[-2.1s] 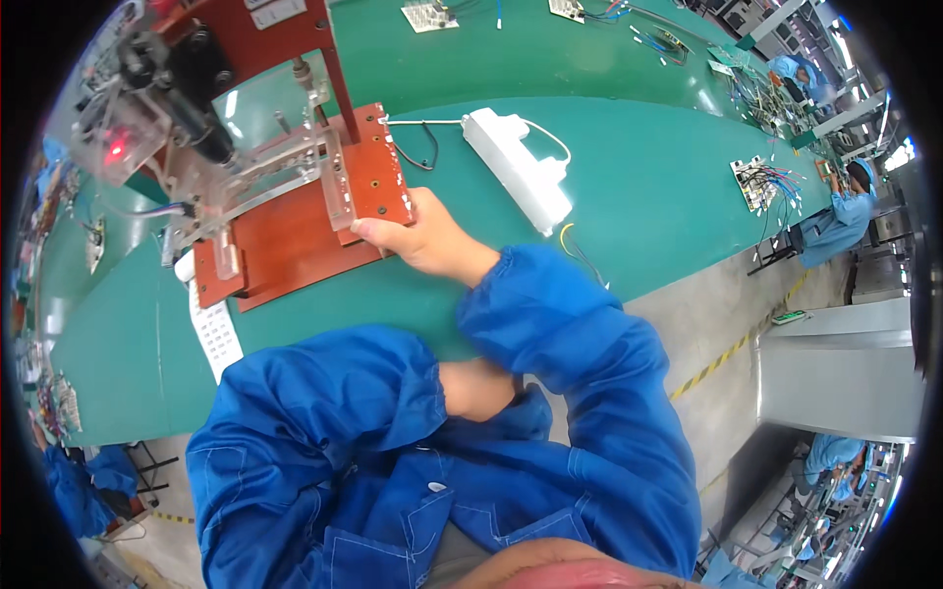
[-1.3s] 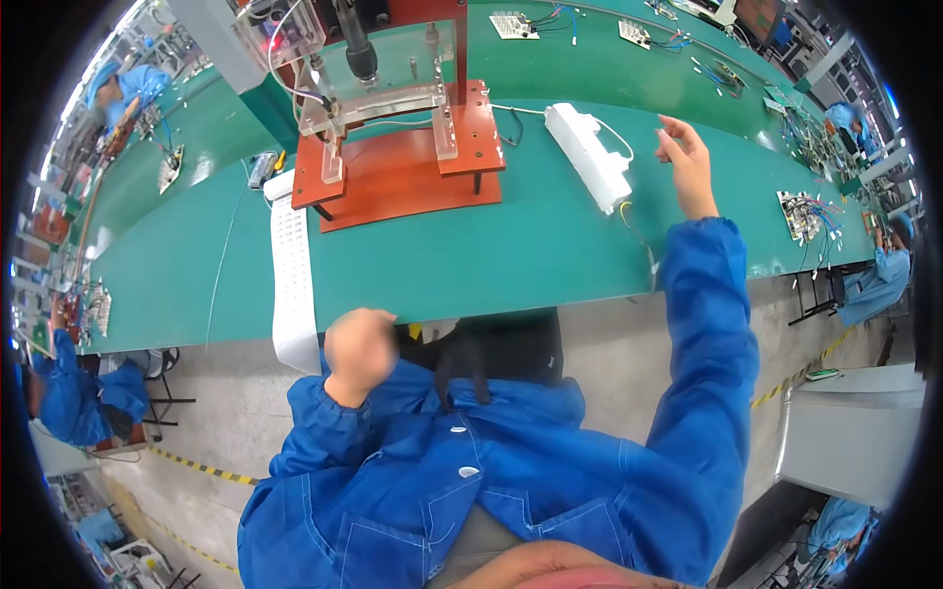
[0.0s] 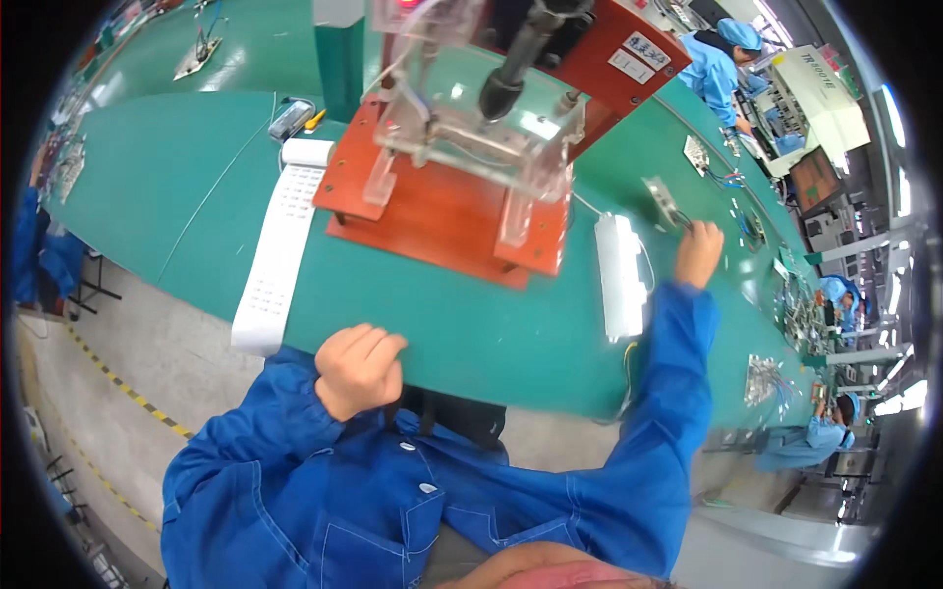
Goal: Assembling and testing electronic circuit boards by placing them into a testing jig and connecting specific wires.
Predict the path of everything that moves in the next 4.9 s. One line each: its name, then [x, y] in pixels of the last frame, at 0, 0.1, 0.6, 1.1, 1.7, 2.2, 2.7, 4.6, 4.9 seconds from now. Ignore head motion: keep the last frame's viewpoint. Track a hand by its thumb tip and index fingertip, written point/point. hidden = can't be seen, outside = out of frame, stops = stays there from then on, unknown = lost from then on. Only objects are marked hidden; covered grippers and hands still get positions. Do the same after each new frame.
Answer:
white and green circuit board with wires: [663, 202] [701, 235] [395, 546] [418, 406] [461, 185] [457, 173] [450, 172] [433, 183] [433, 183]
left hand: [383, 351]/[397, 345] [389, 349]/[403, 346] [449, 387]/[542, 422] [384, 358]/[417, 289] [357, 205]/[376, 140] unknown
right hand: [690, 226]/[690, 225] [721, 263]/[723, 262] [546, 431]/[540, 379] [374, 396]/[374, 351] [443, 182]/[432, 207] [435, 176]/[421, 187] [437, 178]/[427, 185] [350, 318]/[333, 305] [530, 145]/[609, 30]

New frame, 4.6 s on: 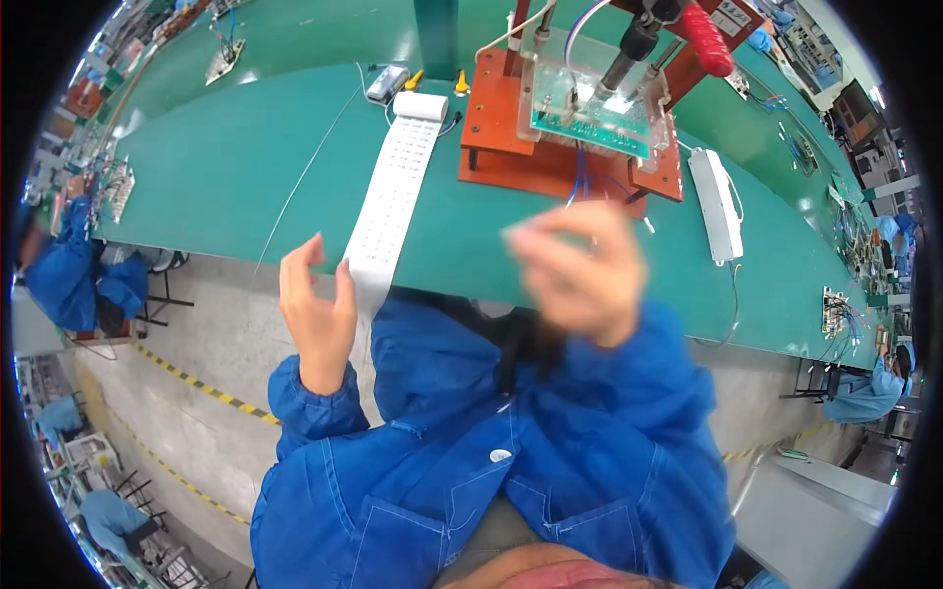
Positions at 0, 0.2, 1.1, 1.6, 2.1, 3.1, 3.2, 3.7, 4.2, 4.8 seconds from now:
white and green circuit board with wires: [592, 121] [592, 121] [592, 121] [592, 121] [592, 121] [592, 121] [592, 121] [591, 112] [569, 270] [568, 287]
white and green circuit board with wires: hidden hidden [353, 42] [341, 49] [340, 53] [280, 128] [264, 150] stops
red-handled clamp lever of the test jig: [704, 40] [704, 40] [702, 52] [677, 50] [673, 54] hidden hidden hidden hidden hidden
left hand: [348, 259]/[328, 229] [487, 267]/[485, 246] [351, 47]/[341, 41] [345, 51]/[339, 38] [346, 43]/[337, 36] [269, 131]/[240, 133] [259, 172]/[237, 161] [250, 325]/[242, 314] [499, 342]/[505, 267] [542, 325]/[553, 252]
right hand: [515, 249]/[509, 232] [690, 84]/[743, 10] [650, 53]/[748, 12] [641, 50]/[730, 1] [643, 56]/outside unknown

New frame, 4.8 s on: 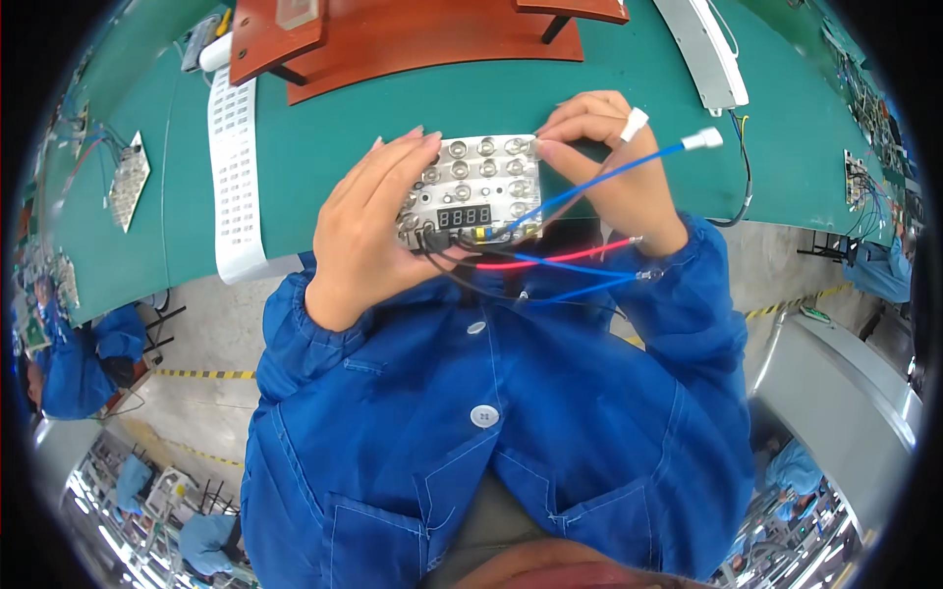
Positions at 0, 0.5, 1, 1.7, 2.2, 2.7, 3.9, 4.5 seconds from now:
white and green circuit board with wires: [471, 188] [469, 195] [469, 191] [461, 201] [125, 73] [124, 47] stops
left hand: [464, 238]/[442, 143] [465, 241]/[436, 144] [460, 236]/[440, 144] [405, 252]/[423, 243] [88, 104]/[90, 106] [310, 199]/[307, 204] [349, 223]/[347, 217] [369, 207]/[364, 180]
right hand: [546, 149]/[549, 142] [539, 157]/[542, 150] [549, 165]/[549, 140] [558, 173]/[546, 126] [531, 165]/[533, 126] [773, 94]/[777, 75] outside [850, 89]/[857, 86]

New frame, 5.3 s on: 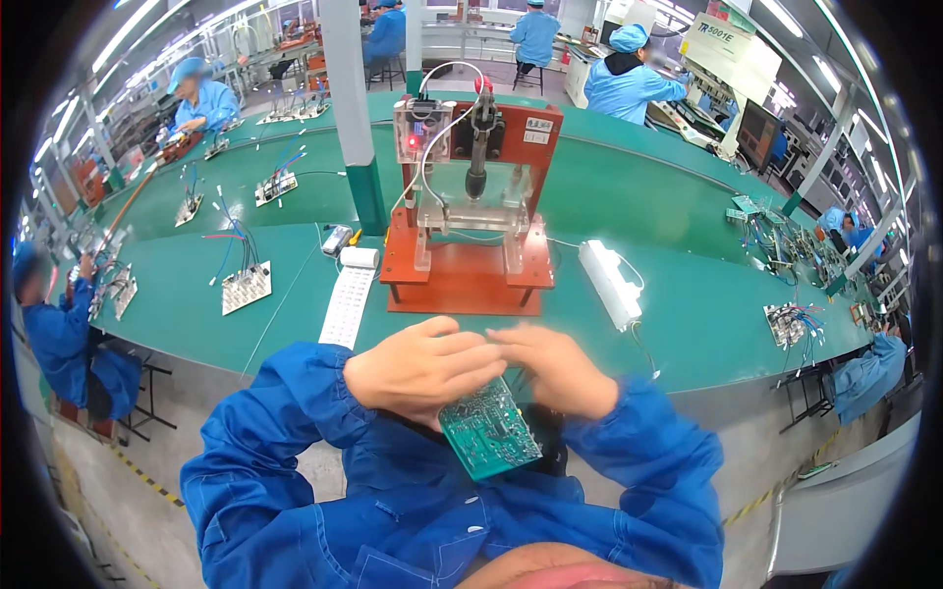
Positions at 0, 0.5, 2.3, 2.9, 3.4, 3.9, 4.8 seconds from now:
white and green circuit board with wires: [488, 426] [474, 336] [485, 240] [469, 244] stops
left hand: [461, 415]/[498, 365] [454, 362]/[437, 286] [469, 167]/[481, 144] [331, 380]/[302, 348] [316, 388]/[291, 370] [320, 364]/[310, 345] [310, 364]/[303, 344]
right hand: [524, 367]/[494, 345] [456, 388]/[444, 351] [452, 256]/[450, 286] [455, 344]/[460, 312] [354, 386]/[348, 359] [342, 384]/[337, 362] [331, 375]/[333, 373]

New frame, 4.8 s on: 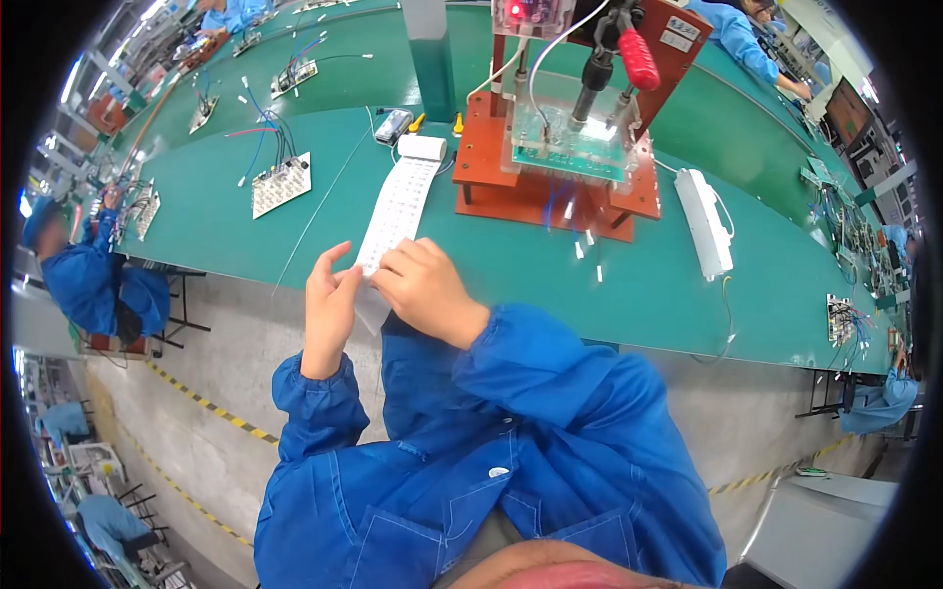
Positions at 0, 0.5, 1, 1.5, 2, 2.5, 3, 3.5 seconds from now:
white and green circuit board with wires: [570, 150] [570, 150] [570, 150] [570, 150] [563, 263] [542, 313] [538, 320] [537, 321]
left hand: [356, 271]/[348, 247] [469, 283]/[469, 267] [508, 295]/[512, 279] [506, 297]/[507, 285] [502, 336]/[496, 258] [527, 344]/[540, 267] [530, 355]/[537, 268] [529, 356]/[536, 272]
right hand: [381, 285]/[384, 283] [646, 76]/[659, 52] outside [592, 181]/[580, 164] [612, 241]/[599, 187] [605, 291]/[606, 286] [592, 295]/[599, 294] [592, 300]/[598, 293]

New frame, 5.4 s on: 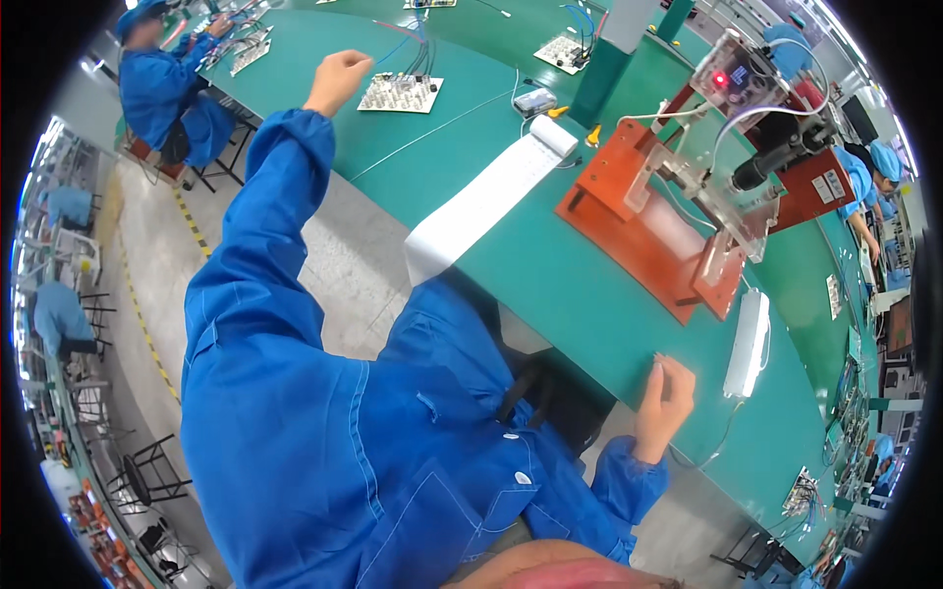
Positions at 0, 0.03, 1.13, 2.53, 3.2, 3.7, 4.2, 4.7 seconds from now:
white and green circuit board with wires: [401, 93] [401, 93] [625, 231] [584, 433] [631, 306] [667, 200] [650, 188] [653, 197]
left hand: [367, 58]/[363, 61] [381, 56]/[376, 60] [726, 117]/[682, 106] [610, 456]/[574, 425] [566, 338]/[663, 267] [634, 217]/[674, 185] unknown
right hand: [658, 368]/[658, 359] [659, 369]/[659, 360] [661, 308]/[636, 280] [623, 443]/[633, 418] [574, 366]/[601, 307] [670, 208]/[635, 205] [653, 200]/[610, 217] [652, 204]/[616, 214]

